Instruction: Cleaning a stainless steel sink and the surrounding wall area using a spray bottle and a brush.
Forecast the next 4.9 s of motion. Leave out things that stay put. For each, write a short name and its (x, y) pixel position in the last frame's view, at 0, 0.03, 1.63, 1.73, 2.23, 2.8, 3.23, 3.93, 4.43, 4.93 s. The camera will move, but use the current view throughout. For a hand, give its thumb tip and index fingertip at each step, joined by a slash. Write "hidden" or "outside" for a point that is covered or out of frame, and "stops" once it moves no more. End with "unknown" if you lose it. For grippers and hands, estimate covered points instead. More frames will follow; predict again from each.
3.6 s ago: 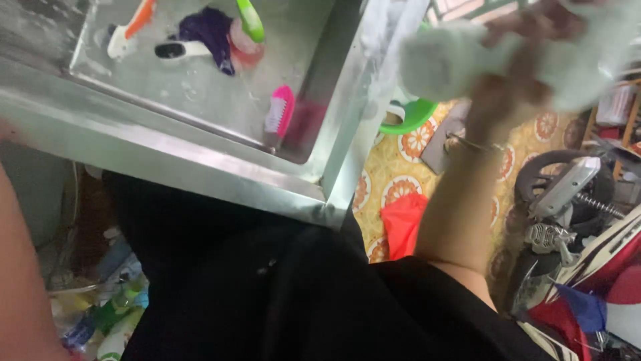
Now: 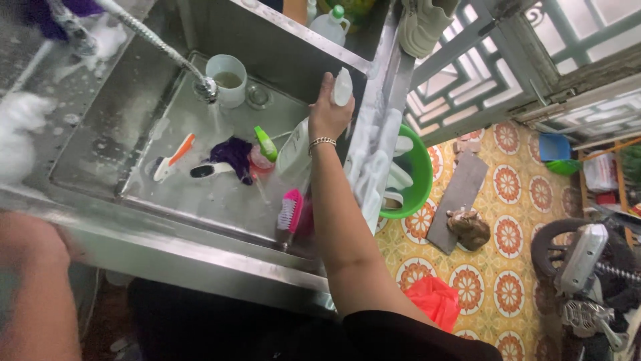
white spray bottle: (298, 143) (299, 142) (327, 126) (315, 139) (265, 132) (203, 126) stops
orange and white scrub brush: (174, 157) (174, 157) (174, 157) (174, 157) (174, 157) (174, 157) (152, 141) outside (14, 129) (40, 94)
right hand: (329, 76)/(334, 87) (328, 75)/(333, 86) (365, 54)/(366, 72) (347, 66)/(351, 79) (279, 109)/(297, 79) (188, 94)/(174, 83) (163, 144)/(170, 139) (11, 153)/(3, 139) (27, 130)/(21, 118) (36, 98)/(50, 92)

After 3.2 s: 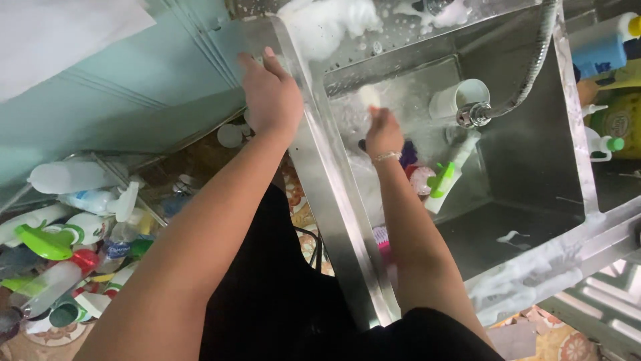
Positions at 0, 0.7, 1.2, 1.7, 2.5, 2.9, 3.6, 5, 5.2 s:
orange and white scrub brush: (373, 105) (342, 50) (372, 41) (406, 36) (390, 4) outside outside (261, 14) outside
left hand: (269, 51)/(244, 53) (270, 46)/(257, 53) (275, 47)/(251, 49) (276, 47)/(249, 49) (275, 47)/(260, 54) (274, 48)/(251, 53) (276, 51)/(260, 55) (281, 56)/(265, 56) (287, 53)/(273, 55)
right hand: (376, 114)/(378, 114) (350, 50)/(356, 38) (371, 46)/(376, 36) (398, 34)/(403, 36) (382, 12)/(396, 1) outside outside (272, 26)/(261, 5) outside

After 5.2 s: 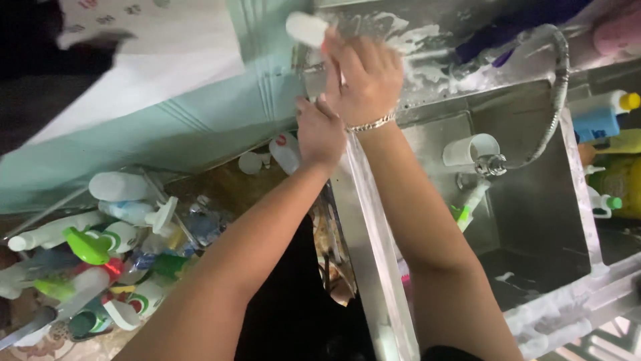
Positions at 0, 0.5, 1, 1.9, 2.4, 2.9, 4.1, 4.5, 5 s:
orange and white scrub brush: (324, 39) (314, 71) (408, 3) outside outside outside outside (502, 6) (451, 32)
left hand: (329, 100)/(314, 100) (332, 99)/(310, 106) (320, 100)/(308, 109) (319, 100)/(307, 105) (320, 99)/(309, 107) (320, 100)/(307, 106) (325, 103)/(299, 103) (324, 103)/(300, 104) (320, 103)/(307, 107)
right hand: (325, 59)/(328, 48) (321, 77)/(319, 61) (389, 15)/(407, 10) (365, 7)/outside (357, 6)/outside (388, 2)/outside (475, 2)/outside (466, 11)/(480, 11) (456, 25)/(441, 27)

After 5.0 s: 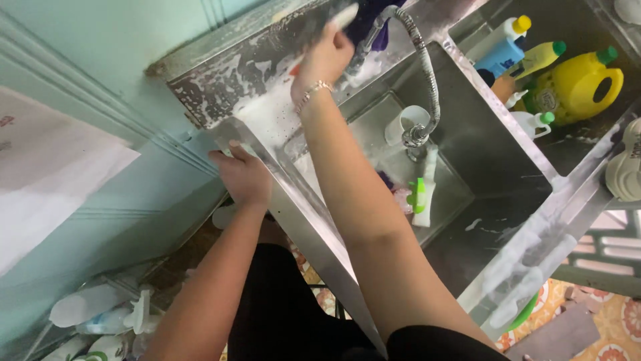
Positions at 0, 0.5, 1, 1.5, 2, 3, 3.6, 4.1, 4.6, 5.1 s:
orange and white scrub brush: (327, 36) (302, 42) (312, 38) (307, 74) (303, 103) (380, 8) (333, 23) (371, 2) (313, 57) (325, 53)
left hand: (234, 141)/(228, 148) (236, 142)/(225, 147) (235, 142)/(220, 147) (233, 140)/(214, 147) (232, 136)/(224, 143) (236, 137)/(223, 145) (234, 142)/(215, 148) (232, 141)/(218, 146) (237, 145)/(231, 149) (235, 143)/(228, 149)
right hand: (326, 29)/(317, 35) (304, 46)/(310, 44) (319, 32)/(326, 26) outside/(357, 0) (304, 107)/(307, 98) (365, 13)/(375, 10) (342, 19)/(350, 10) (350, 9)/(359, 6) (315, 49)/(320, 51) (322, 44)/(324, 50)

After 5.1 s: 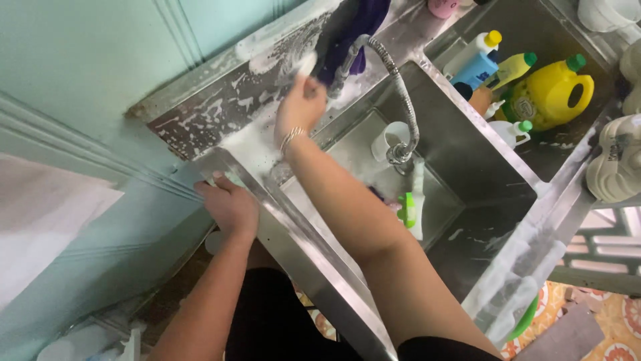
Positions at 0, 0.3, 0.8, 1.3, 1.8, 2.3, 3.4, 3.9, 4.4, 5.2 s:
orange and white scrub brush: (303, 76) (288, 87) (310, 66) (278, 78) (290, 96) (297, 77) (275, 75) (235, 108) (242, 90) (307, 125)
left hand: (219, 172)/(213, 178) (220, 172)/(219, 177) (219, 171)/(214, 178) (220, 170)/(214, 177) (219, 171)/(217, 177) (220, 173)/(214, 177) (221, 172)/(213, 173) (217, 164)/(213, 170) (217, 166)/(205, 170) (214, 167)/(199, 172)
right hand: (299, 69)/(302, 73) (289, 76)/(292, 80) (301, 67)/(304, 72) (278, 82)/(282, 85) (289, 83)/(291, 90) (288, 77)/(288, 82) (265, 92)/(271, 88) (248, 104)/(242, 96) (246, 107)/(238, 96) (302, 130)/(302, 123)

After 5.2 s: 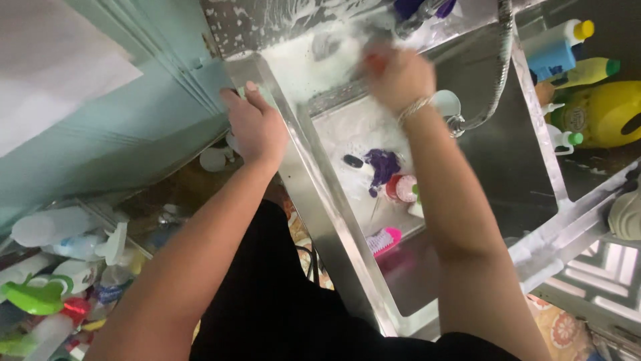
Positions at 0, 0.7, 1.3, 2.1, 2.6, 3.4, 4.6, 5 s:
orange and white scrub brush: (367, 60) (326, 82) (309, 98) (308, 98) (331, 88) (363, 79) (349, 28) (336, 55)
right hand: (359, 65)/(361, 57) (332, 77)/(334, 66) (304, 99)/(309, 95) (307, 98)/(313, 88) (337, 88)/(344, 84) (364, 80)/(369, 76) (350, 38)/(354, 28) (342, 51)/(340, 43)

